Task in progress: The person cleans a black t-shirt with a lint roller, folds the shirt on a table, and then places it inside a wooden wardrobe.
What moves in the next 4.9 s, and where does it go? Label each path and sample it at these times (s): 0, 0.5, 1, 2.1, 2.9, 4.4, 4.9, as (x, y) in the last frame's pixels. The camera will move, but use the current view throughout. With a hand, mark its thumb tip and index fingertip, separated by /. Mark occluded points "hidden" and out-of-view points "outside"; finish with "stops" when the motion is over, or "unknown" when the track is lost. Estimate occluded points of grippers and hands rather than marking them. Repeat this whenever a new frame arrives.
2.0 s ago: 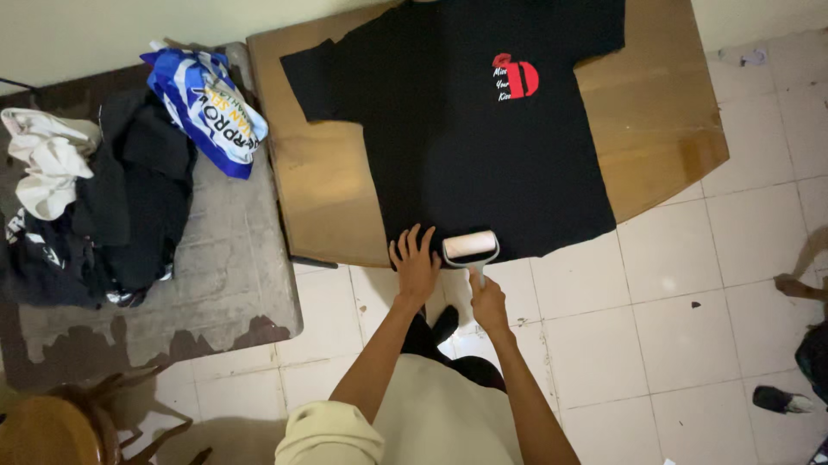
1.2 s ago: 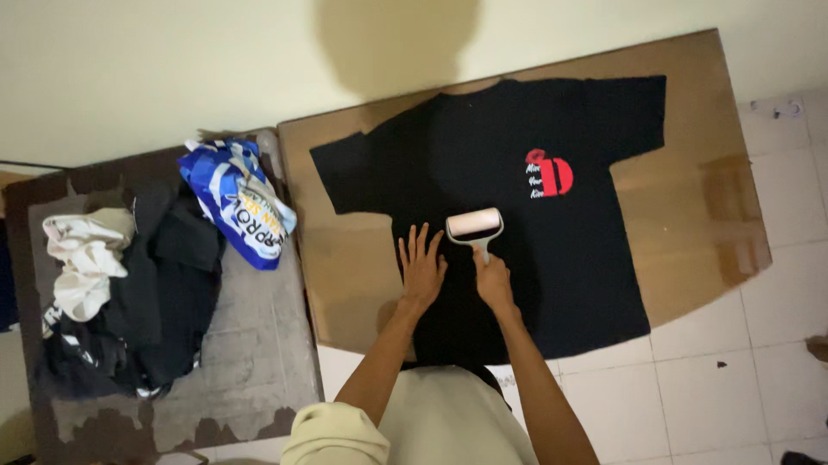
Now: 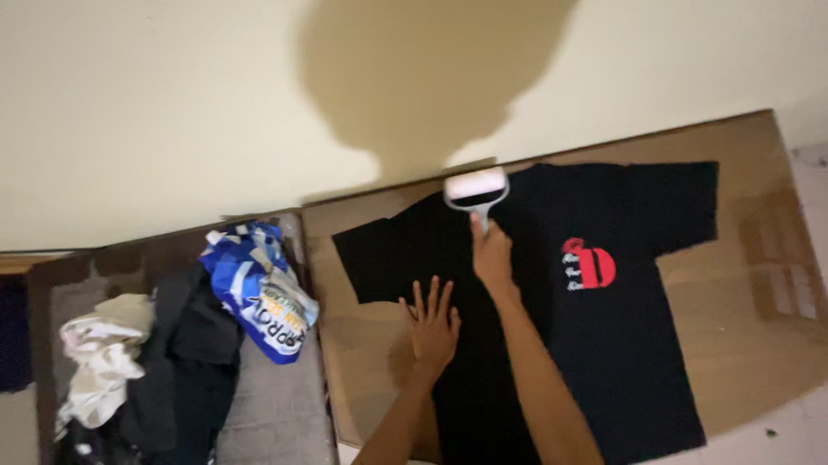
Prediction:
lint roller: (477, 199) (457, 237) (449, 204) (457, 224) (452, 201) (473, 269) (489, 344)
left hand: (454, 310)/(448, 282) (411, 263)/(393, 240) (431, 250)/(420, 223) (422, 254)/(415, 219) (422, 255)/(414, 220) (426, 250)/(416, 223) (450, 312)/(453, 284)
right hand: (475, 216)/(478, 230) (458, 254)/(460, 259) (451, 221)/(453, 229) (460, 244)/(462, 257) (452, 217)/(454, 226) (474, 285)/(474, 292) (491, 363)/(489, 371)

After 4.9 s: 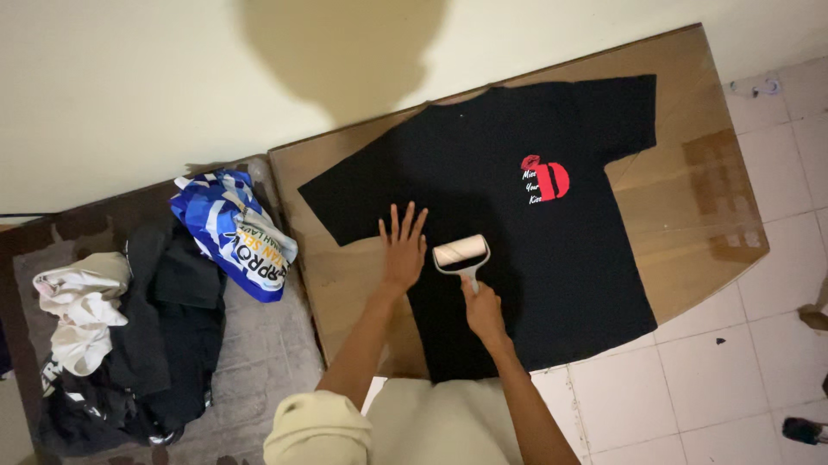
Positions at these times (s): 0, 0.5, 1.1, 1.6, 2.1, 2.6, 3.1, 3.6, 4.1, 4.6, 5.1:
lint roller: (463, 262) (447, 206) (469, 270) (490, 337) (506, 398) (471, 365) (460, 331) (475, 385) (461, 336) (438, 265) (418, 200)
left hand: (424, 236)/(424, 209) (427, 250)/(413, 221) (434, 293)/(426, 265) (451, 348)/(438, 322) (445, 375)/(429, 349) (439, 380)/(425, 347) (433, 371)/(421, 339) (432, 366)/(420, 335) (432, 377)/(416, 322) (400, 277)/(395, 255) (396, 244)/(385, 216)
right hand: (465, 277)/(465, 288) (448, 218)/(449, 230) (471, 287)/(471, 296) (491, 356)/(491, 363) (508, 418)/(510, 434) (473, 383)/(476, 389) (459, 348)/(460, 349) (476, 407)/(478, 406) (461, 353)/(462, 353) (439, 281)/(441, 291) (419, 213)/(423, 227)

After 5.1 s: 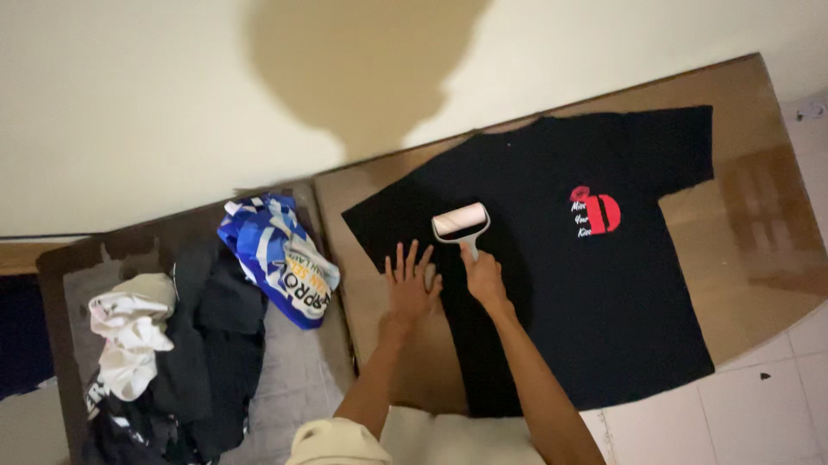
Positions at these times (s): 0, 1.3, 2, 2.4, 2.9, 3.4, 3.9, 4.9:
lint roller: (463, 230) (466, 250) (441, 172) (462, 201) (452, 189) (456, 199) (467, 263) (468, 280)
left hand: (439, 275)/(430, 247) (418, 244)/(412, 217) (419, 242)/(410, 215) (421, 243)/(410, 216) (419, 244)/(409, 216) (420, 244)/(409, 216) (418, 242)/(410, 214) (417, 296)/(425, 272)
right hand: (464, 244)/(466, 257) (470, 263)/(472, 278) (442, 183)/(446, 197) (465, 209)/(469, 237) (453, 202)/(457, 218) (458, 213)/(460, 227) (466, 278)/(467, 291) (470, 296)/(472, 304)

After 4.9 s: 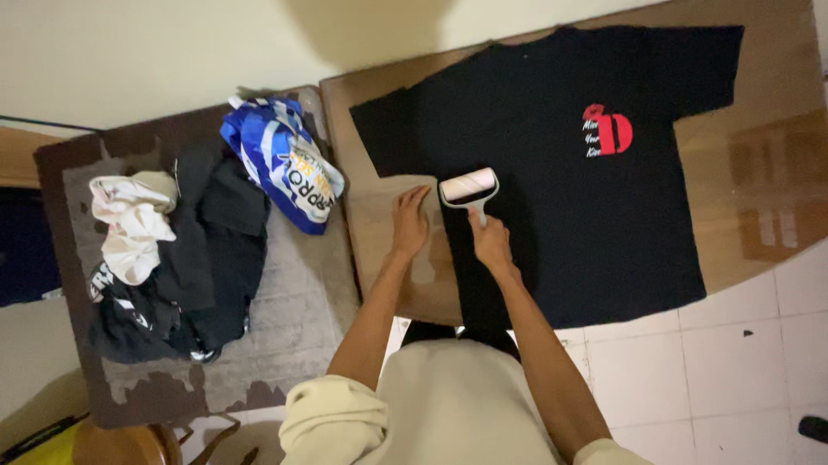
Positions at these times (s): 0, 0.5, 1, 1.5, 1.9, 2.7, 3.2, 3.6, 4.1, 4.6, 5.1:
lint roller: (471, 196) (490, 271) (505, 346) (498, 360) (481, 312) (440, 222) (424, 176) (410, 134) (394, 88) (407, 154) (372, 95)
left hand: (418, 212)/(428, 187) (446, 261)/(450, 231) (454, 312)/(456, 281) (451, 340)/(447, 300) (436, 314)/(439, 284) (401, 211)/(395, 180) (384, 184)/(377, 158) (387, 187)/(372, 156) stops
right hand: (472, 210)/(473, 222) (486, 280)/(488, 290) (502, 348)/(502, 353) (497, 359)/(502, 370) (480, 312)/(487, 319) (450, 233)/(459, 262) (432, 195)/(440, 214) (421, 164)/(426, 179) (410, 119)/(416, 136) (423, 179)/(431, 196) (391, 123)/(401, 142)

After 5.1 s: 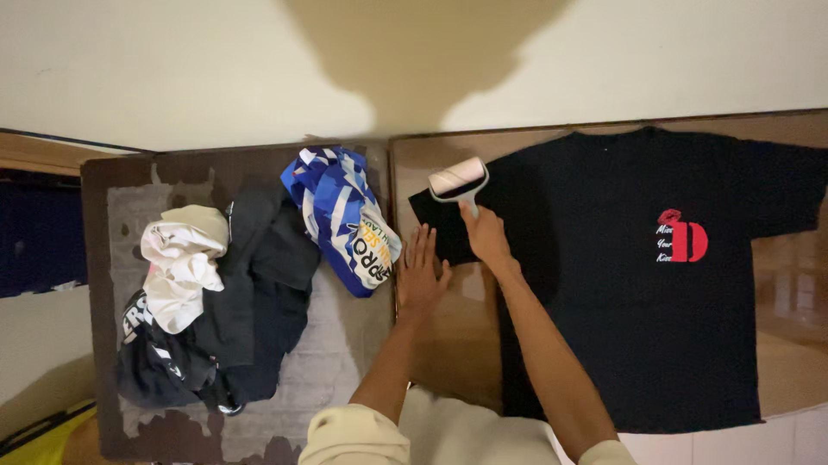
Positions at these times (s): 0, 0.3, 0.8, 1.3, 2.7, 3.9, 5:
lint roller: (461, 187) (476, 244) (459, 231) (432, 189) (822, 294) outside outside
black t-shirt with red print: (626, 275) (626, 275) (626, 275) (626, 275) (629, 282) (690, 319) (646, 438)
left hand: (444, 262)/(431, 229) (437, 260)/(426, 229) (430, 259)/(423, 243) (449, 261)/(441, 241) (619, 297)/(614, 259) (795, 414)/outside outside
right hand: (465, 204)/(468, 219) (483, 260)/(489, 273) (466, 246)/(472, 260) (435, 204)/(445, 215) (826, 324)/outside (755, 392)/(740, 354) outside

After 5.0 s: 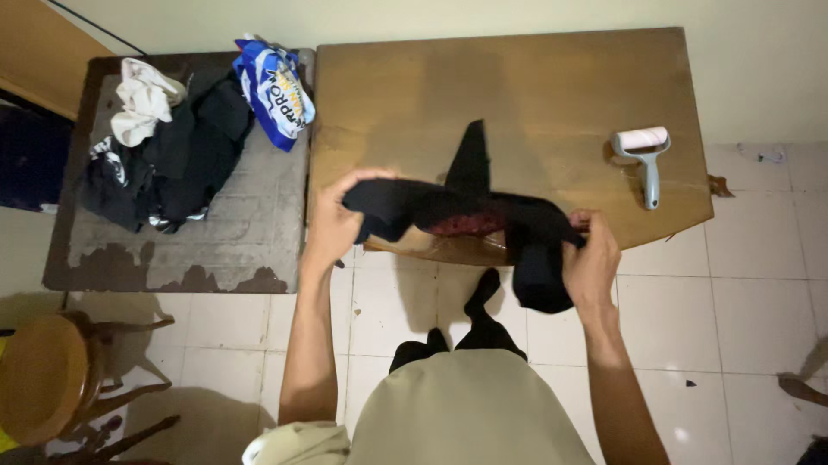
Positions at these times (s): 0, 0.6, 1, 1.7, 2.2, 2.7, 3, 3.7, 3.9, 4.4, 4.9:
black t-shirt with red print: (466, 213) (439, 242) (457, 220) (465, 189) (463, 182) (463, 182) (463, 182) (464, 152) stops
left hand: (359, 212)/(388, 179) (267, 249)/(290, 214) (237, 156)/(248, 114) (341, 77)/(337, 67) (396, 113)/(387, 87) (401, 139)/(393, 118) (414, 117)/(401, 96) (389, 142)/(385, 123) (382, 181)/(373, 164) (380, 190)/(370, 172) (380, 192)/(368, 174)
right hand: (568, 229)/(573, 217) (580, 251)/(592, 247) (637, 159)/(650, 161) (548, 77)/(561, 74) (481, 114)/(477, 97) (483, 134)/(484, 113) (533, 98)/(554, 78) (532, 131)/(543, 108) (532, 168)/(553, 149) (538, 178)/(555, 161) (538, 179)/(555, 163)

